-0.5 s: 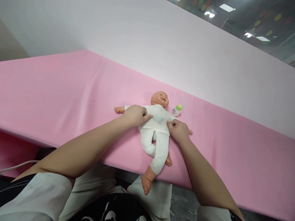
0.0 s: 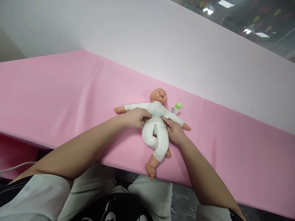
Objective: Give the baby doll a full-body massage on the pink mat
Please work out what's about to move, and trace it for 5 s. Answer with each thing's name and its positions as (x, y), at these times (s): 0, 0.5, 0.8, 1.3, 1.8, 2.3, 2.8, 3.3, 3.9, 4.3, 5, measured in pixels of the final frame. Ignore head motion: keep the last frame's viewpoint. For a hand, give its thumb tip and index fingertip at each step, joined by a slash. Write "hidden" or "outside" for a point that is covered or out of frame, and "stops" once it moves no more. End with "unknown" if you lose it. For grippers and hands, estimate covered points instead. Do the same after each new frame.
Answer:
baby doll in white outfit: (157, 117) (158, 115) (158, 115) (155, 117) (151, 122) (152, 120) (151, 120) (152, 122) (153, 124) (152, 123) (150, 121)
left hand: (146, 123)/(153, 121) (150, 130)/(157, 115) (150, 125)/(156, 120) (138, 136)/(149, 130) (136, 135)/(147, 128) (149, 120)/(146, 118) (155, 90)/(151, 87) (158, 93)/(156, 89) (159, 95)/(158, 91) (157, 95)/(157, 90) (157, 95)/(155, 90)
right hand: (167, 126)/(160, 117) (161, 131)/(160, 114) (161, 131)/(160, 114) (158, 139)/(157, 118) (160, 141)/(156, 123) (163, 133)/(157, 120) (165, 93)/(166, 91) (160, 95)/(164, 94) (164, 98)/(167, 95) (163, 98)/(166, 95) (160, 96)/(164, 94)

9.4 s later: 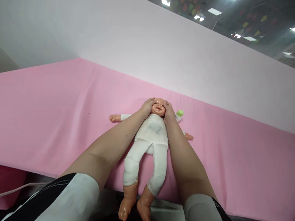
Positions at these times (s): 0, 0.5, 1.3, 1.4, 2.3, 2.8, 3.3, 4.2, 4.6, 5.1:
left hand: (156, 101)/(156, 99) (159, 103)/(157, 100) (153, 99)/(155, 100) (152, 100)/(155, 102) (157, 111)/(153, 102) (157, 109)/(154, 104) (155, 106)/(154, 104) (153, 105)/(154, 103) (159, 110)/(155, 105) (156, 108)/(154, 105)
right hand: (164, 103)/(164, 101) (160, 103)/(164, 101) (164, 104)/(164, 100) (164, 104)/(165, 101) (157, 112)/(166, 103) (159, 111)/(166, 102) (164, 108)/(166, 103) (164, 108)/(165, 104) (159, 110)/(165, 104) (161, 109)/(165, 104)

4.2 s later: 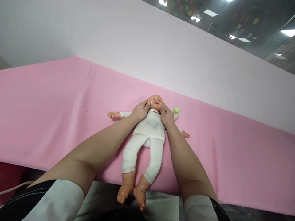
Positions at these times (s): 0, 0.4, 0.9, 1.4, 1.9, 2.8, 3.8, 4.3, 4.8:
left hand: (150, 103)/(151, 101) (155, 107)/(152, 103) (153, 106)/(151, 103) (151, 103)/(152, 102) (155, 107)/(150, 103) (153, 106)/(150, 103) (155, 107)/(151, 104) (154, 107)/(152, 104) (151, 103)/(151, 103)
right hand: (161, 105)/(162, 102) (156, 108)/(162, 102) (158, 107)/(161, 102) (162, 106)/(162, 102) (155, 107)/(161, 103) (155, 108)/(161, 102) (156, 109)/(163, 103) (156, 108)/(163, 103) (162, 106)/(163, 103)

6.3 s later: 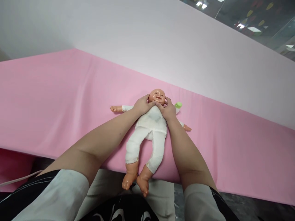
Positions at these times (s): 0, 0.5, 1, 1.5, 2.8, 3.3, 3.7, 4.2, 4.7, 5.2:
right hand: (156, 103)/(164, 97) (158, 102)/(164, 96) (163, 100)/(164, 95) (157, 102)/(164, 97) (156, 103)/(164, 97) (158, 101)/(164, 96) (162, 99)/(164, 96) (162, 100)/(164, 96) (162, 100)/(164, 96) (161, 103)/(163, 99)

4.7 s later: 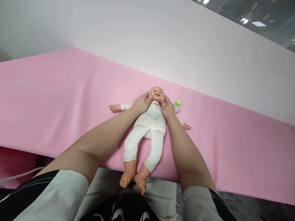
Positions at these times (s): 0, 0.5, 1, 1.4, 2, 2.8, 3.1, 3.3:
right hand: (161, 98)/(163, 94) (160, 102)/(163, 98) (175, 107)/(177, 101) (169, 109)/(177, 99) (168, 112)/(176, 99) (133, 133)/(133, 112) (129, 136)/(132, 108) (133, 129)/(138, 104)

